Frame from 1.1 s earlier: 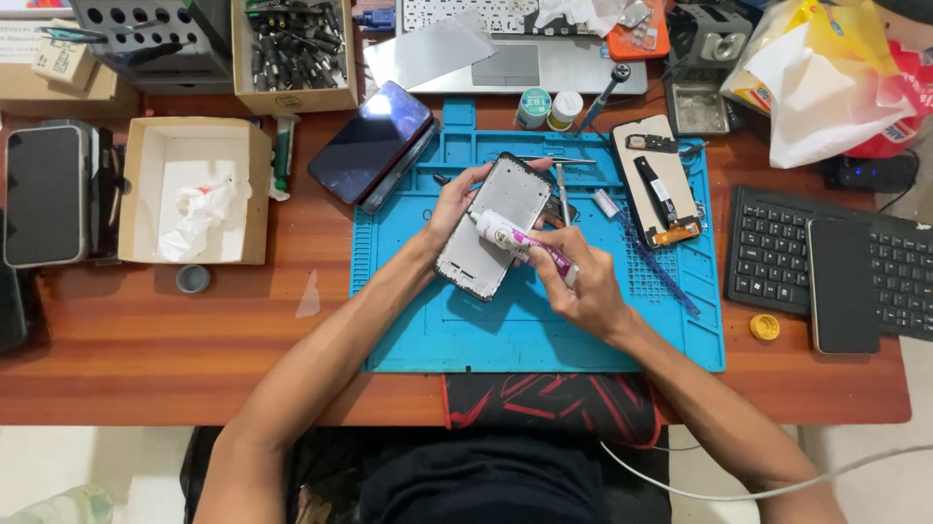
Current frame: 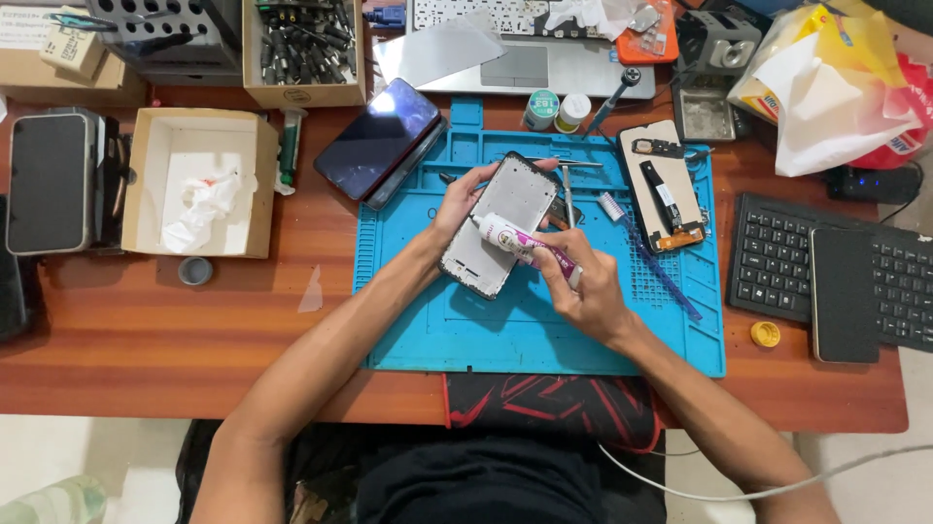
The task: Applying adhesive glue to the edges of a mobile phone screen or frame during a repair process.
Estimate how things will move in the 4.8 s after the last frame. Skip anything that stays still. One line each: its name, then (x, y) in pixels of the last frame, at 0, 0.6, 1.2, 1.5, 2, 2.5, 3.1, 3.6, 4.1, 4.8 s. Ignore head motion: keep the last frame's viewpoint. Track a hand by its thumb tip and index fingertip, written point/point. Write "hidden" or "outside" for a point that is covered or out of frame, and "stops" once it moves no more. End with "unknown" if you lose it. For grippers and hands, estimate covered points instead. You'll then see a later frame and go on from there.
white and purple glue tube: (526, 247) (523, 252) (520, 260) (521, 258) (513, 266) (507, 275) (503, 280) (500, 287) (501, 287) (508, 277)
right hand: (540, 252)/(532, 241) (535, 255)/(527, 247) (530, 262)/(523, 254) (533, 264)/(525, 254) (523, 271)/(517, 259) (520, 279)/(510, 269) (515, 285)/(506, 273) (512, 290)/(502, 278) (513, 292)/(502, 280) (518, 280)/(507, 268)

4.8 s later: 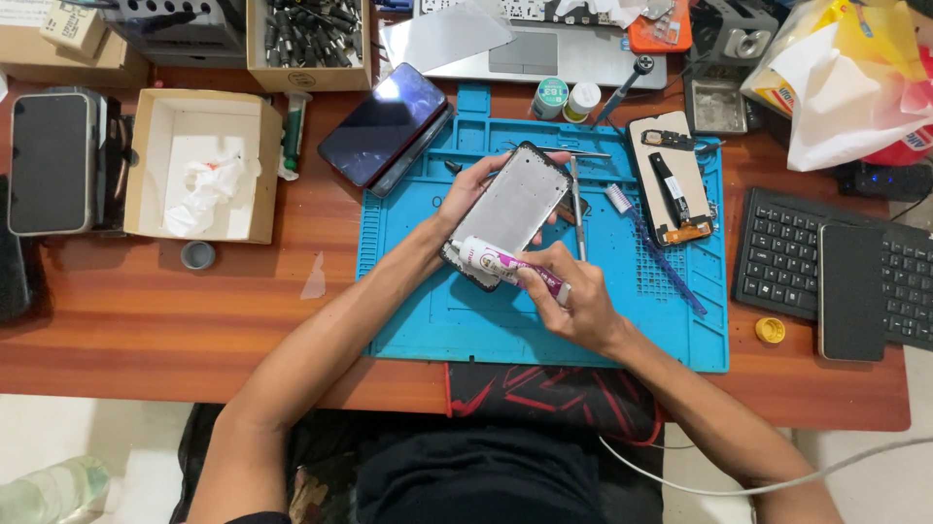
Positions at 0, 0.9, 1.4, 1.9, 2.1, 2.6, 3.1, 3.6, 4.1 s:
phone frame with silver inner plate: (507, 215) (507, 214) (505, 215) (507, 213) (507, 214) (517, 214) (522, 211) (540, 176) (540, 176)
white and purple glue tube: (513, 268) (518, 260) (524, 252) (536, 231) (605, 189) (618, 166) (631, 165) (621, 171) (528, 214)
left hand: (513, 142)/(570, 163) (508, 143)/(568, 158) (514, 143)/(564, 160) (514, 145)/(568, 160) (506, 153)/(559, 171) (505, 141)/(559, 162) (489, 135)/(516, 143) (488, 120)/(489, 103) (547, 217)/(542, 193)
right hand: (523, 271)/(512, 258) (528, 262)/(519, 251) (533, 254)/(526, 243) (545, 237)/(542, 227) (615, 196)/(614, 191) (615, 195)/(636, 169) (620, 198)/(637, 156) (606, 204)/(625, 159) (542, 236)/(539, 196)

